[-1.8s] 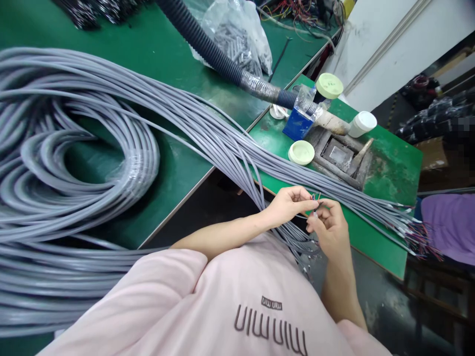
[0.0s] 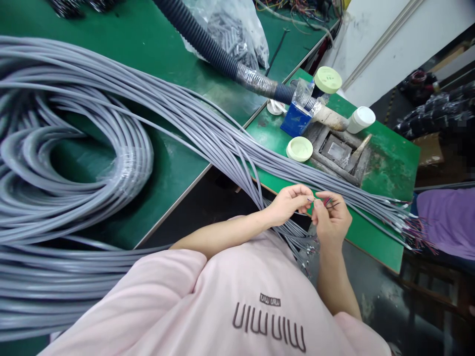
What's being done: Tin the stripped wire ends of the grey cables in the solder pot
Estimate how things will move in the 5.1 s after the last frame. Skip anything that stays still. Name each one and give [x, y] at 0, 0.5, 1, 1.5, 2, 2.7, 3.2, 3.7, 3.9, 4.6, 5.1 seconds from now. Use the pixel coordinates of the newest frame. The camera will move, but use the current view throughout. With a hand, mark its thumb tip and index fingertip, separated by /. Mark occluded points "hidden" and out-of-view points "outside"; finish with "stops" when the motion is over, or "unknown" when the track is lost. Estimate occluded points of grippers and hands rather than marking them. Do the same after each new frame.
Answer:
grey cable with stripped wire ends: [320, 210] [350, 216] [330, 200] [325, 198] [325, 198] [326, 197] [359, 193] [356, 189] [356, 188] [357, 194] [348, 219]
left hand: [315, 198]/[311, 199] [309, 191]/[306, 191] [320, 182]/[315, 187] [315, 185]/[310, 189] [313, 188]/[310, 182] [319, 184]/[312, 186] [310, 191]/[308, 192] stops
right hand: [316, 200]/[317, 197] [348, 178]/[347, 183] [323, 181]/[322, 187] [315, 188]/[312, 191] [318, 187]/[316, 190] [317, 182]/[316, 185] [350, 156]/[350, 161] [343, 155]/[347, 160] [343, 155]/[347, 159] [349, 157]/[349, 163] [341, 184]/[338, 189]

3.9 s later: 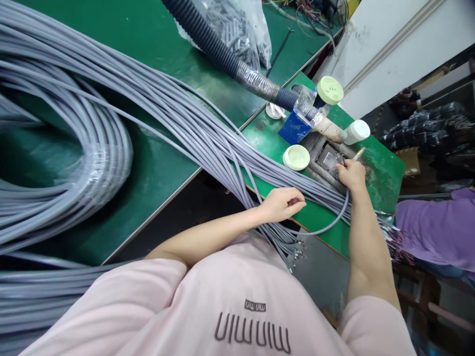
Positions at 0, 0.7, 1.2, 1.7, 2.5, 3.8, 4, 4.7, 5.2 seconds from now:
grey cable with stripped wire ends: [347, 199] [349, 208] [341, 236] [339, 239] hidden hidden hidden hidden hidden
grey cable with stripped wire ends: [370, 244] [370, 244] [370, 244] [370, 244] [370, 244] [306, 230] [308, 249] [296, 229] [302, 239]
left hand: [305, 204]/[303, 205] [305, 204]/[303, 205] [305, 205]/[301, 205] [304, 206]/[302, 206] [314, 207]/[317, 202] [318, 218]/[306, 214] [318, 240]/[307, 233] [309, 210]/[304, 200] [310, 226]/[310, 223]
right hand: [337, 165]/[340, 170] [345, 172]/[343, 177] [336, 200]/[333, 204] [337, 210]/[327, 215] [368, 292]/[370, 285] [294, 251]/[285, 240] [302, 249]/[284, 246] [289, 227]/[278, 234] [303, 222]/[287, 230]

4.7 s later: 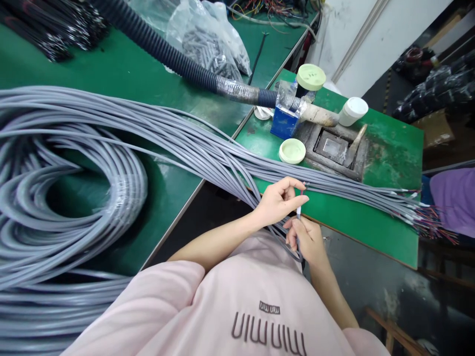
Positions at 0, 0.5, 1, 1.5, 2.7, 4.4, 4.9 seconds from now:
grey cable with stripped wire ends: [298, 220] [304, 228] [312, 231] [313, 223] [331, 179] [366, 176] [364, 180]
left hand: [309, 198]/[303, 191] [310, 214]/[310, 212] [312, 210]/[309, 207] [308, 198]/[302, 197] [294, 188]/[294, 188] stops
right hand: [294, 220]/[285, 229] [306, 212]/[292, 223] [314, 203]/[306, 201] [312, 199]/[310, 198] [300, 148]/[301, 152] [345, 147]/[346, 151] unknown

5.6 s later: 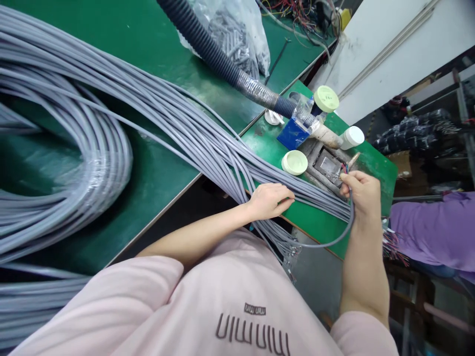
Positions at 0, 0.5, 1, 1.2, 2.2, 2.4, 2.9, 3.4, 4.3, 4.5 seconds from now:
grey cable with stripped wire ends: [352, 211] [318, 229] [320, 232] [309, 232] [298, 233] [297, 234] [298, 239] [295, 224] [351, 163] [344, 160]
left hand: [293, 201]/[293, 201] [316, 203]/[313, 199] [318, 214]/[318, 197] [314, 216]/[320, 211] [304, 222]/[306, 218] [304, 223]/[305, 220] [306, 231]/[305, 226] [298, 210]/[301, 210] [279, 186]/[281, 184] [279, 186]/[281, 183]
right hand: [341, 176]/[343, 183] [316, 201]/[314, 210] [321, 226]/[328, 204] [313, 224]/[317, 204] [324, 213]/[322, 215] [319, 212]/[317, 213] [311, 207]/[311, 211] [314, 217]/[312, 213] [335, 159]/[328, 155] [326, 156]/[320, 153]

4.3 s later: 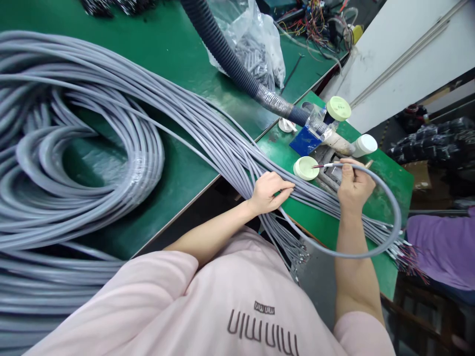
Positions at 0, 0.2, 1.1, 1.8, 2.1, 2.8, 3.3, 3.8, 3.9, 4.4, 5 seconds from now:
grey cable with stripped wire ends: [364, 170] [357, 167] [385, 172] [381, 173] [390, 196] [328, 240] [322, 240] [322, 237] [322, 237] [324, 229] [326, 228]
left hand: [292, 190]/[294, 187] [292, 189]/[294, 187] [291, 189]/[293, 186] [291, 189]/[293, 187] [300, 193]/[302, 190] [331, 234]/[325, 234] [323, 216]/[315, 217] [319, 213]/[314, 214] [320, 213]/[313, 214] [321, 221]/[314, 219] [319, 219]/[314, 218]
right hand: [347, 166]/[340, 161] [339, 162]/[333, 159] [376, 169]/[368, 165] [370, 169]/[364, 169] [386, 198]/[384, 186] [320, 241]/[315, 236] [316, 238]/[310, 234] [317, 236]/[312, 234] [316, 235]/[313, 232] [320, 222]/[318, 220] [319, 217]/[317, 217]

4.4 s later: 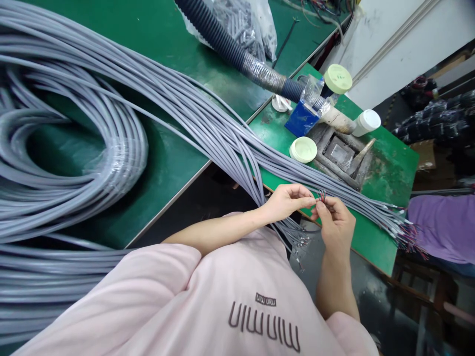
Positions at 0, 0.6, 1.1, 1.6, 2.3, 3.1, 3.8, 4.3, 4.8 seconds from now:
grey cable with stripped wire ends: [322, 211] [324, 210] [364, 212] [357, 207] [366, 206] [364, 219] [369, 224] hidden hidden
left hand: [318, 202]/[311, 201] [317, 200]/[312, 200] [298, 184]/[298, 185] [299, 188]/[298, 188] [298, 189]/[297, 188] [298, 190]/[296, 188] [297, 190]/[295, 189] [312, 203]/[316, 193] [319, 214]/[317, 213]
right hand: [318, 203]/[316, 202] [316, 198]/[315, 198] [355, 164]/[355, 168] [347, 158]/[350, 159] [363, 167]/[351, 173] [364, 182]/[351, 190] [375, 191]/[362, 197] [387, 292]/[396, 289] [373, 237]/[361, 227]

